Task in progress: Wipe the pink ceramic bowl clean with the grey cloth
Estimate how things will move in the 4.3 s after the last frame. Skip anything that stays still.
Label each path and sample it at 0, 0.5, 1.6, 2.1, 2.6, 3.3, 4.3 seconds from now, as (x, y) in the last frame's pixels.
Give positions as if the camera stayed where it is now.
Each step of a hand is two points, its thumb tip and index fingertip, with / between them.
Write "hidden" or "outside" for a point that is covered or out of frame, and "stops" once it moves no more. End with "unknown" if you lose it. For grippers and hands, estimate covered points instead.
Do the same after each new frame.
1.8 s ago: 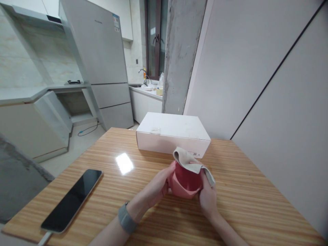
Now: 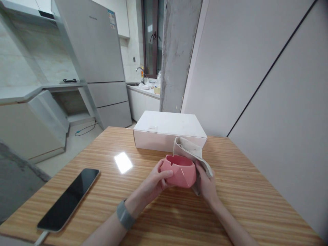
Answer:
pink ceramic bowl: (179, 171) (174, 166) (173, 169) (181, 165) (175, 165) (176, 166) (180, 165)
grey cloth: (194, 156) (192, 159) (191, 166) (195, 162) (190, 164) (195, 170) (195, 165)
left hand: (173, 172)/(174, 160) (168, 162)/(169, 157) (169, 164)/(171, 159) (170, 162)/(173, 157) (166, 160)/(168, 157) (162, 161)/(176, 159) (168, 161)/(173, 156)
right hand: (195, 162)/(192, 159) (191, 168)/(187, 159) (193, 170)/(185, 157) (198, 161)/(191, 156) (192, 167)/(187, 159) (194, 173)/(194, 156) (198, 164)/(194, 152)

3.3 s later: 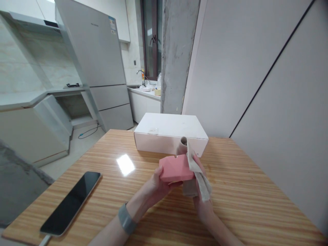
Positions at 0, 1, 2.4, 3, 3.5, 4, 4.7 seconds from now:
pink ceramic bowl: (176, 169) (181, 167) (179, 168) (174, 179) (181, 188) (171, 171) (167, 165)
grey cloth: (196, 172) (196, 167) hidden (187, 169) (191, 166) (192, 168) (185, 171)
left hand: (162, 163)/(177, 161) (169, 164)/(174, 158) (172, 167)/(177, 161) (181, 177)/(178, 163) (167, 164)/(191, 185) (157, 155)/(181, 170) (163, 159)/(167, 156)
right hand: (195, 175)/(194, 158) (199, 166)/(195, 154) unknown

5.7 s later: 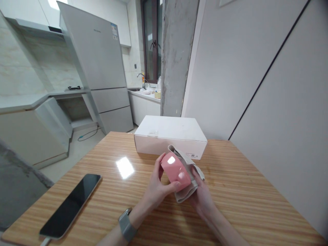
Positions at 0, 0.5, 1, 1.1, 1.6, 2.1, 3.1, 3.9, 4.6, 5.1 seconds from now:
pink ceramic bowl: (176, 172) (175, 170) (174, 170) (175, 168) (174, 168) (176, 174) (173, 175) (172, 166) (170, 166) (204, 175)
grey cloth: (190, 172) (190, 175) (190, 174) (191, 174) (190, 174) (192, 168) (189, 173) (190, 167) (238, 221) (245, 232)
left hand: (180, 182)/(165, 155) (177, 179)/(169, 155) (178, 181)/(166, 155) (181, 186)/(167, 154) (180, 182)/(165, 154) (171, 170)/(164, 159) (174, 173)/(167, 161) (180, 177)/(160, 154) (178, 177)/(158, 152) (214, 191)/(193, 155)
right hand: (191, 166)/(183, 164) (190, 167)/(187, 162) (192, 166)/(187, 163) (192, 166)/(187, 163) (190, 167)/(186, 165) (191, 170)/(192, 163) (189, 168)/(183, 165) (188, 166)/(179, 163) (240, 206)/(233, 210) (256, 228)/(249, 208)

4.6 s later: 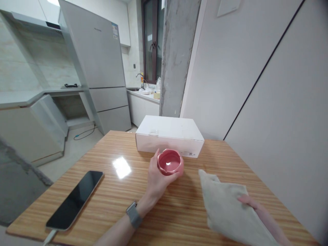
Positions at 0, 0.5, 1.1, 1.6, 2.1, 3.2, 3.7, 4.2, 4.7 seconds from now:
pink ceramic bowl: (170, 163) (202, 171) (223, 171) (221, 172) stops
grey cloth: (231, 210) (236, 220) (243, 224) (255, 227) stops
left hand: (178, 173)/(159, 150) (210, 185)/(191, 153) (239, 184)/(219, 157) (217, 182)/(215, 173) (171, 206)/(170, 219) stops
right hand: (232, 198)/(226, 201) (246, 217)/(241, 201) (254, 218)/(253, 200) (218, 204)/(214, 203) (174, 211)/(174, 226) (173, 215)/(171, 227) stops

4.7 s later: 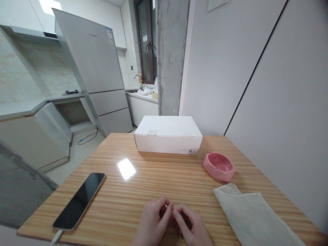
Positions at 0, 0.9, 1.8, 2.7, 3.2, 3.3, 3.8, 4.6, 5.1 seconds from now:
pink ceramic bowl: (219, 167) (219, 167) (220, 167) (128, 158) stops
grey cloth: (252, 218) (252, 218) (252, 218) (252, 218) (252, 218) (253, 220) (259, 227) (213, 229) (214, 228)
left hand: (172, 204)/(171, 217) (181, 205)/(184, 209) (229, 179)/(216, 159) (132, 160)/(120, 152) (178, 185)/(181, 174) (195, 203)/(201, 195) outside (182, 209)/(182, 204) (180, 197)/(182, 200)
right hand: (172, 210)/(171, 222) (179, 208)/(180, 221) (181, 209)/(182, 222) (179, 210)/(180, 224) unknown

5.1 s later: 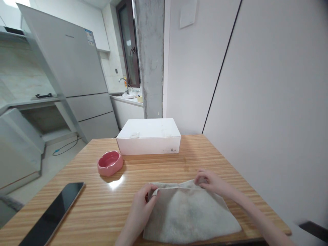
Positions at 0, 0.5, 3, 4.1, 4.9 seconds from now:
grey cloth: (188, 214) (183, 212) (79, 209) (84, 211) (84, 211)
left hand: (159, 192)/(161, 194) (149, 186)/(148, 188) (111, 212)/(118, 199) (154, 204)/(158, 209) (154, 204)/(158, 209)
right hand: (202, 183)/(196, 186) (206, 189)/(208, 193) unknown

